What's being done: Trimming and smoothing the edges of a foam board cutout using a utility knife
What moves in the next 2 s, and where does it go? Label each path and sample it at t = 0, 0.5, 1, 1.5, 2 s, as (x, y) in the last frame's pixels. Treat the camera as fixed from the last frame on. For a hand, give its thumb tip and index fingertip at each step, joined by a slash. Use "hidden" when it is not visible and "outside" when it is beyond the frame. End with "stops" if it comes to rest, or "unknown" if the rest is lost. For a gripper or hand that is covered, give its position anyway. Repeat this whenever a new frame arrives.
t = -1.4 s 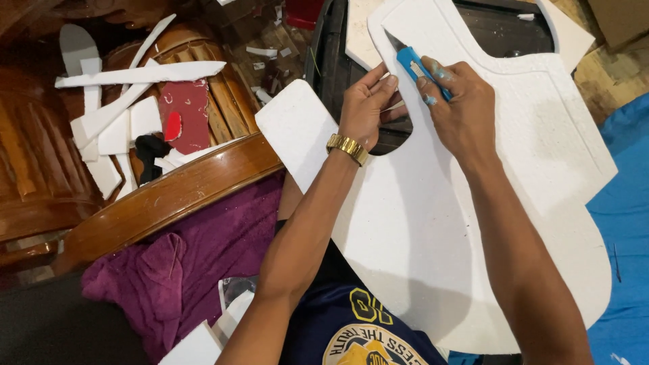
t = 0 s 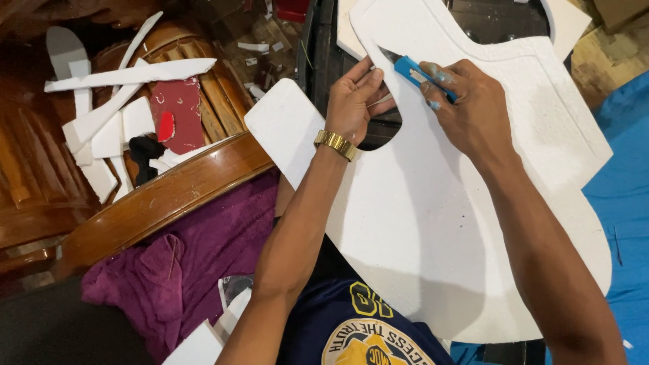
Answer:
blue utility knife: (412, 70) (417, 78) (423, 85) (425, 95) (429, 107)
right hand: (423, 85)/(422, 66) (430, 92)/(429, 73) (436, 100)/(433, 80) (438, 109)/(436, 91) (441, 120)/(441, 104)

